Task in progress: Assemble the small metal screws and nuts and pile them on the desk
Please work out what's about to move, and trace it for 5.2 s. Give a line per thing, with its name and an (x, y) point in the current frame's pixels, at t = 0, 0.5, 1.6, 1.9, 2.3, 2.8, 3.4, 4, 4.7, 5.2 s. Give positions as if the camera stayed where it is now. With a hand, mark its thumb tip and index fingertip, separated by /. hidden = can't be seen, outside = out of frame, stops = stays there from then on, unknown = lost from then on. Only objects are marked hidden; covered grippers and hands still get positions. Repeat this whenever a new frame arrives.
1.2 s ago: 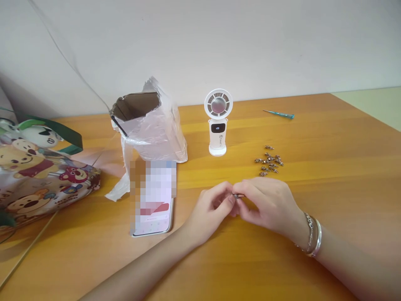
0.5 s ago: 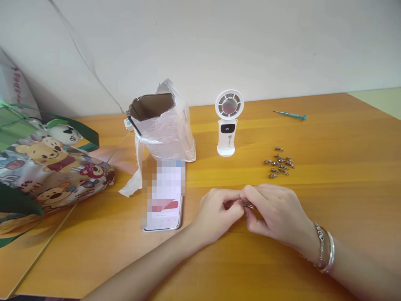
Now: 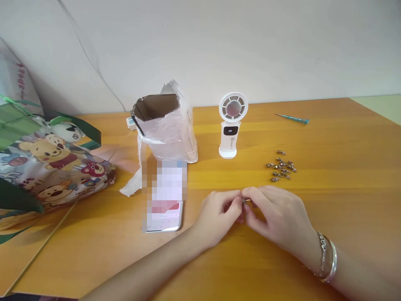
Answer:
left hand: (239, 200)/(241, 218) (240, 204)/(238, 216) (244, 199)/(244, 223) (246, 201)/(245, 227) (248, 201)/(248, 228) (245, 199)/(244, 215) (248, 196)/(249, 212) (251, 199)/(255, 217) (243, 201)/(239, 218) (251, 199)/(249, 224)

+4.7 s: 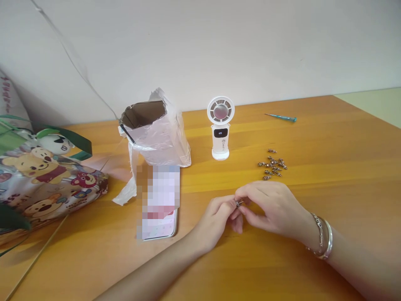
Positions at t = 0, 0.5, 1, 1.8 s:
small metal screw and nut assembly: (238, 203) (243, 203) (244, 205) (241, 195)
left hand: (236, 201)/(232, 220) (243, 200)/(242, 225) (243, 208)/(239, 224) (239, 196)/(241, 200)
right hand: (244, 203)/(241, 204) (248, 202)/(246, 209) (253, 198)/(245, 208) (245, 196)/(242, 197)

